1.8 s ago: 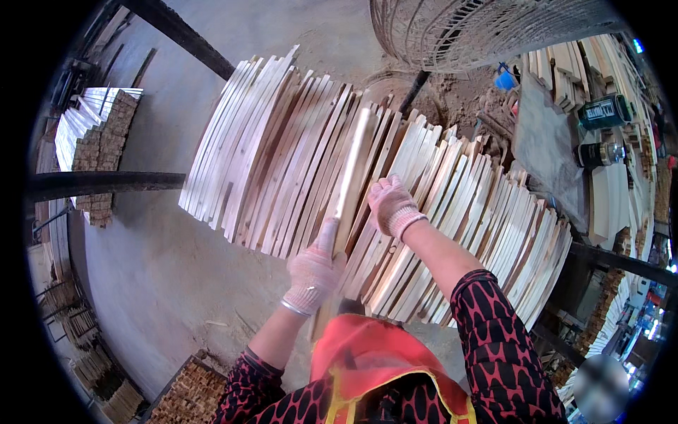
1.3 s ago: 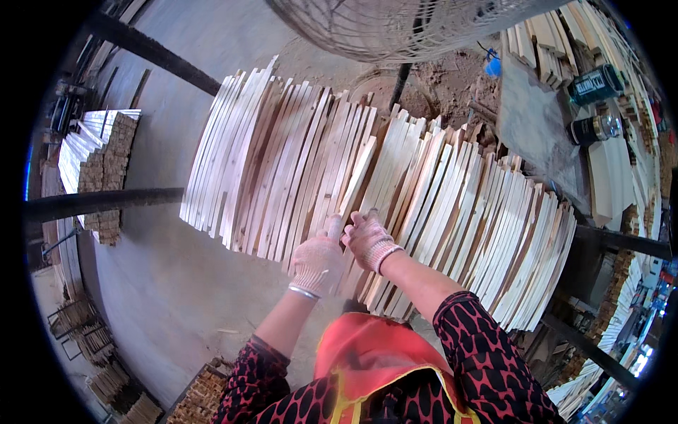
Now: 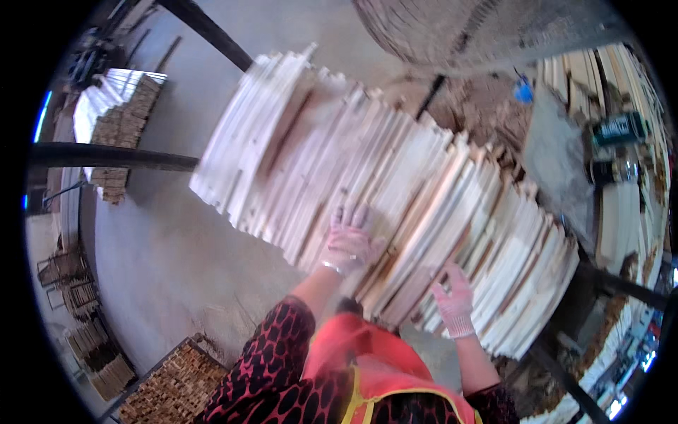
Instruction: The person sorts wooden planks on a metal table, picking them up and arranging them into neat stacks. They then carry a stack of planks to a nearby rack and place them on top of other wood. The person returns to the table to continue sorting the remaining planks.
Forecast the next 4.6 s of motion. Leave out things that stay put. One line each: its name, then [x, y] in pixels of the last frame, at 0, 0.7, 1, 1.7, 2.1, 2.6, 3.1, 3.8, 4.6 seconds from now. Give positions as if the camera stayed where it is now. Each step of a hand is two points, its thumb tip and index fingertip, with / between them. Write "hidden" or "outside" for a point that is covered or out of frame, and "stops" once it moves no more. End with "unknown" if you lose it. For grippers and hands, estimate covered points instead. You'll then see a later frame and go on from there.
small bunch of wooden planks: [426, 231] [426, 231] [441, 237] [500, 291] [549, 311] [537, 296] [539, 307] [539, 307] hidden
left hand: [377, 239]/[363, 206] [292, 122]/[277, 106] [398, 234]/[389, 189] [493, 303]/[491, 266] [546, 320]/[549, 292] [540, 290]/[533, 276] [543, 287]/[548, 262] [475, 394]/[476, 389] [497, 416]/[497, 404]
right hand: [436, 292]/[450, 270] [425, 273]/[459, 251] [433, 277]/[459, 257] [457, 402]/[464, 395] [413, 409]/[418, 404] [425, 403]/[431, 398] [459, 386]/[465, 378] unknown

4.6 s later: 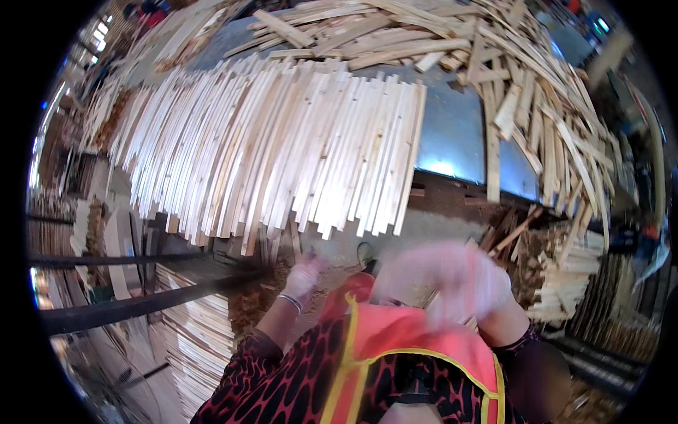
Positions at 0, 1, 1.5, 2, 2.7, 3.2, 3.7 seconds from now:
wide bundle of wooden planks: [362, 154] [404, 140] [428, 14] [491, 83] hidden hidden hidden
left hand: [325, 261]/[322, 254] [376, 149]/[356, 143] [374, 61]/[347, 40] [441, 132]/[440, 112] outside outside unknown
right hand: [422, 311]/[388, 273] [425, 142]/[437, 140] [465, 55]/[482, 34] [502, 175]/[540, 146] outside outside unknown

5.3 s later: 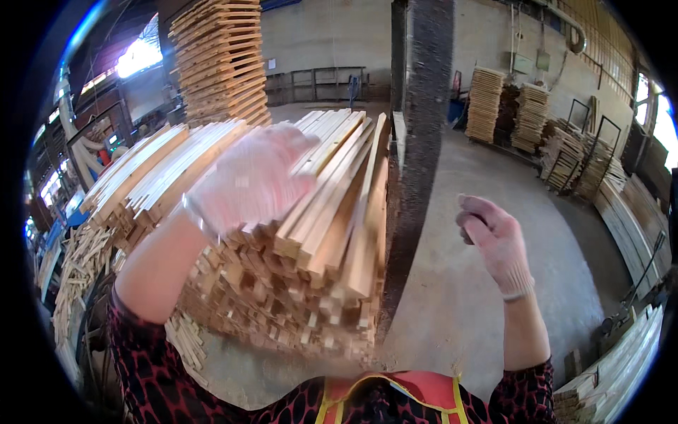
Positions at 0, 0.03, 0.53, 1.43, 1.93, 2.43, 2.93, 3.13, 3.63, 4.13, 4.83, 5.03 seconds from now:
wide bundle of wooden planks: [318, 180] [318, 180] [307, 193] [324, 165] [312, 167] [288, 162] [305, 166] [299, 172] [313, 175] [313, 169] [302, 171] [299, 165]
left hand: [315, 192]/[313, 147] [327, 214]/[325, 165] [353, 298]/[326, 256] [336, 266]/[326, 228] [303, 220]/[288, 195] [259, 217]/[234, 182] [330, 272]/[313, 254] [322, 275]/[315, 268] [351, 307]/[339, 265] [338, 264]/[327, 245] [282, 213]/[265, 197] [282, 206]/[266, 191]
right hand: [456, 223]/[450, 211] [450, 222]/[444, 211] [381, 193]/[372, 191] [386, 178]/[373, 165] [400, 227]/[386, 204] [359, 238]/[350, 209] [381, 238]/[375, 211] [385, 240]/[377, 217] [383, 177]/[375, 158] [381, 187]/[375, 165] [360, 238]/[353, 225] [357, 237]/[349, 224]

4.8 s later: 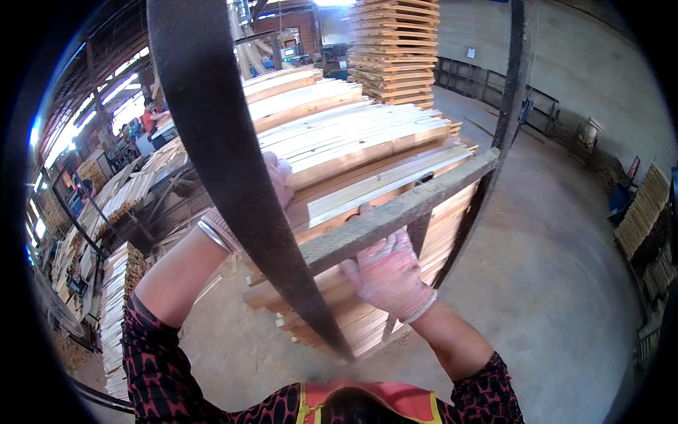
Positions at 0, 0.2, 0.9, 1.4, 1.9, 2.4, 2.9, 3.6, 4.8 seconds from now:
wide bundle of wooden planks: [355, 164] [354, 157] [351, 155] [365, 155] [369, 162] [333, 174] [387, 156] [398, 160] [405, 161]
left hand: [284, 192]/[279, 171] [287, 187]/[283, 167] [313, 234]/[330, 211] [306, 187]/[316, 170] [300, 145]/[297, 130] [315, 167]/[310, 145] [271, 130]/[281, 135] [285, 116]/[289, 124] [296, 158]/[315, 143]
right hand: [343, 264]/[360, 247] [340, 261]/[357, 244] [370, 283]/[372, 252] [432, 353]/[436, 337] [408, 365]/[412, 350] [409, 352]/[402, 316] [246, 200]/[288, 159] [329, 152]/[348, 153] [337, 157]/[369, 148]

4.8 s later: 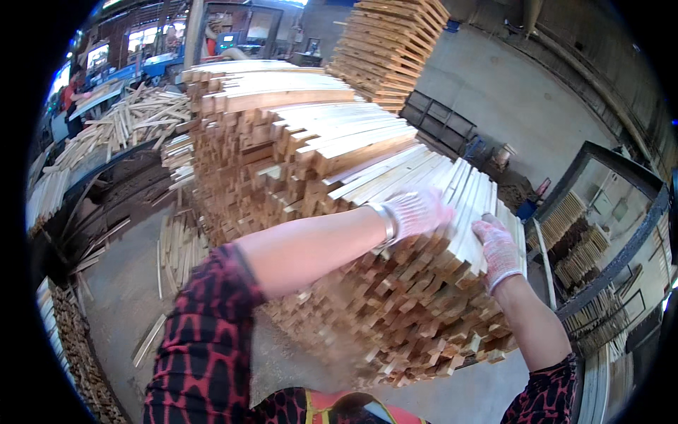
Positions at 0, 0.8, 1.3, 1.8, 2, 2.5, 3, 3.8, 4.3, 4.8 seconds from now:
wide bundle of wooden planks: [445, 207] [455, 196] [455, 196] [455, 196] [455, 196] hidden hidden hidden hidden hidden
pair of pale wooden planks: hidden hidden hidden hidden hidden hidden hidden hidden [105, 120] [114, 137]
left hand: [446, 221]/[438, 200] [290, 102]/[285, 75] [217, 104]/[193, 86] [260, 125]/[246, 100] [198, 233]/[195, 212] [131, 291]/[132, 290] [78, 268]/[78, 272] [72, 211]/[72, 213] [87, 170]/[88, 171] [99, 153]/[99, 152]
right hand: [479, 225]/[484, 215] [407, 168]/[417, 153] [294, 180]/[294, 127] [242, 277]/[231, 220] [254, 271]/[259, 261] [127, 196]/[129, 196] [65, 112]/[68, 103] [73, 93]/[71, 84] [108, 119]/[112, 113] [115, 138]/[118, 139]

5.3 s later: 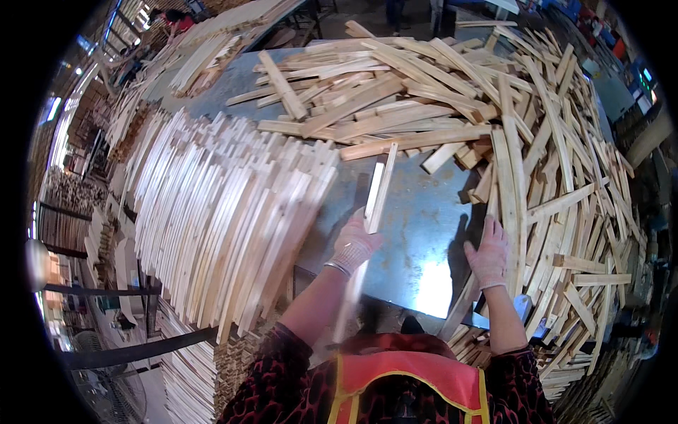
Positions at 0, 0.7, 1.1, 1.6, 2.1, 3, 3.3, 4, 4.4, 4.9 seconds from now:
pair of pale wooden planks: [368, 228] [313, 231] [313, 231] hidden hidden hidden hidden hidden hidden hidden
narrow wooden plank: [494, 207] [375, 226] [340, 243] [311, 241] [311, 241] hidden hidden hidden hidden hidden
light wooden plank: [509, 212] [509, 212] [469, 227] [307, 250] [318, 239] [318, 239] [318, 239] [318, 239] [318, 239] hidden
flat yellowish wooden plank: hidden [516, 217] [516, 217] [516, 217] [499, 205] [366, 252] [354, 246] [266, 233] hidden hidden
flat knotty wooden plank: hidden hidden hidden hidden hidden hidden hidden [509, 177] [412, 207] [326, 250]
left hand: [376, 237]/[363, 213] [368, 259]/[354, 230] [332, 277]/[326, 251] outside outside [279, 293]/[276, 266] [253, 278]/[243, 255] [270, 277]/[266, 261] [302, 281]/[293, 257] [314, 279]/[306, 261]
right hand: [472, 242]/[492, 215] [435, 255]/[455, 227] [462, 258]/[473, 229] [325, 264]/[338, 247] [473, 233]/[490, 213] [371, 238]/[373, 230] [369, 238]/[367, 232] [494, 200]/[507, 184] [397, 262]/[393, 242] [490, 215]/[508, 198]

